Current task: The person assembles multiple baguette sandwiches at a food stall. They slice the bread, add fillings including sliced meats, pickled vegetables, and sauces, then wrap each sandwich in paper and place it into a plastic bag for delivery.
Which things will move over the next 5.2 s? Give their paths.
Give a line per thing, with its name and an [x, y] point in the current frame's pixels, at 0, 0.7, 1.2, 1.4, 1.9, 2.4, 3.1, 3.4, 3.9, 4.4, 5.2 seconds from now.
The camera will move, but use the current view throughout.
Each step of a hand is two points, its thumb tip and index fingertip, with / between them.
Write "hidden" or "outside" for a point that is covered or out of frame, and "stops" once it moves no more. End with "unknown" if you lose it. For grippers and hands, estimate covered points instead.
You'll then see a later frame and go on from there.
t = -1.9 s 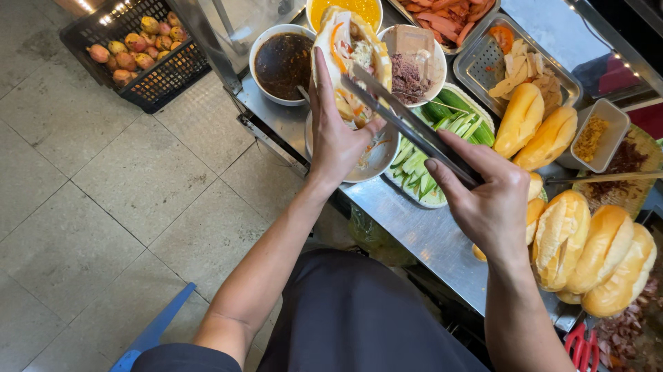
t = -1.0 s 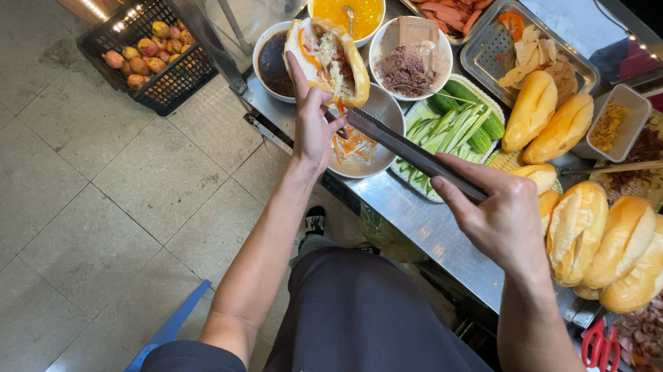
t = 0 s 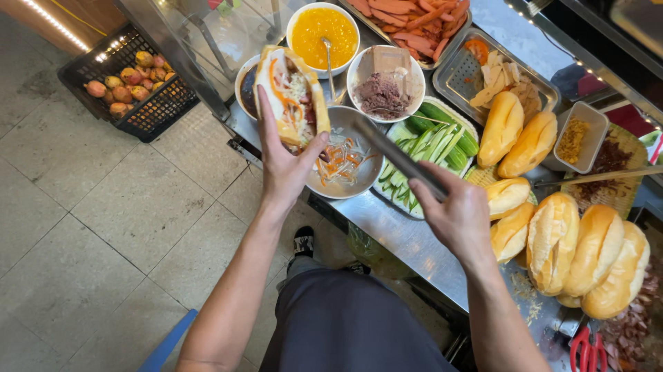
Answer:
baguette sandwich with pickled vegetables: [292, 97] [278, 105] [264, 110] [263, 104] [284, 64] [292, 66] [266, 110] [328, 99] [562, 214] outside outside
metal tongs: [399, 158] [364, 155] stops
ladle with brown handle: hidden [321, 97] [337, 58] [349, 49] [362, 49] [368, 24] [328, 92] [331, 111] [336, 141] stops
left hand: [324, 138]/[258, 86] [303, 145]/[242, 96] [253, 144]/[231, 100] [252, 139]/[230, 93] [274, 92]/[248, 49] [282, 107]/[254, 53] [261, 150]/[235, 104] [310, 140]/[291, 86] [527, 221]/[519, 170] outside outside
right hand: [411, 184]/[422, 161] [344, 117]/[354, 102] [379, 72]/[381, 58] [402, 58]/[402, 51] [456, 63]/[450, 56] [469, 70]/[464, 61] [364, 133]/[369, 116] [367, 139]/[367, 124] [568, 266]/[564, 235] outside outside

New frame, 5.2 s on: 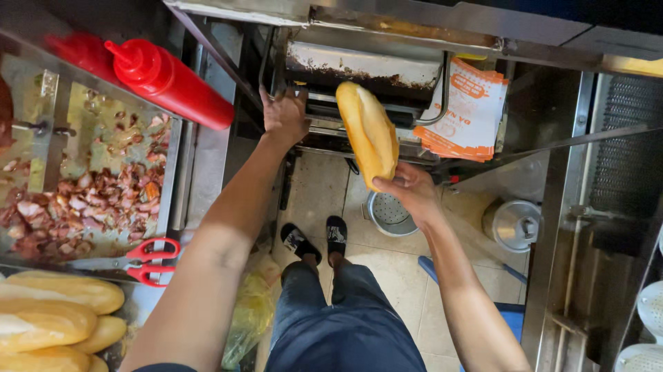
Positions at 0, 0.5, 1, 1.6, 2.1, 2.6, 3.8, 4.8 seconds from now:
baguette sandwich with pickled vegetables: [368, 134] [359, 95] [351, 61] hidden hidden hidden hidden hidden
sandwich press lid: [360, 72] hidden hidden [356, 75] [314, 104] [314, 104] hidden hidden
right hand: [376, 186]/[380, 167] [356, 131]/[364, 129] [350, 62]/[356, 67] [291, 158]/[289, 157] [116, 300]/[117, 298] outside outside outside

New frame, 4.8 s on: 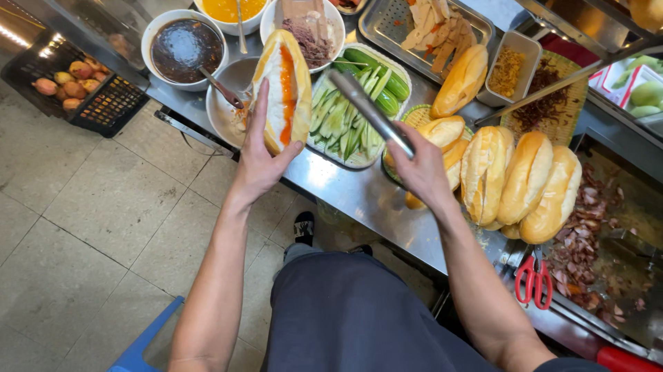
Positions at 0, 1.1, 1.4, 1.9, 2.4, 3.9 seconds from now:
metal tongs: [373, 114] [421, 138] [429, 143] [440, 141] [463, 81] [450, 88]
baguette sandwich with chili sauce and cucumber: [283, 91] [349, 110] [355, 113] [423, 107] [395, 62] [371, 14]
left hand: [302, 143]/[265, 80] [350, 158]/[332, 90] [357, 159]/[337, 92] [420, 146]/[396, 88] [394, 114]/[374, 43] [370, 70]/[365, 0]
right hand: [387, 145]/[392, 126] [435, 161]/[443, 145] [449, 166]/[455, 153] [479, 180]/[484, 160] [479, 99]/[490, 85] [455, 93]/[463, 78]

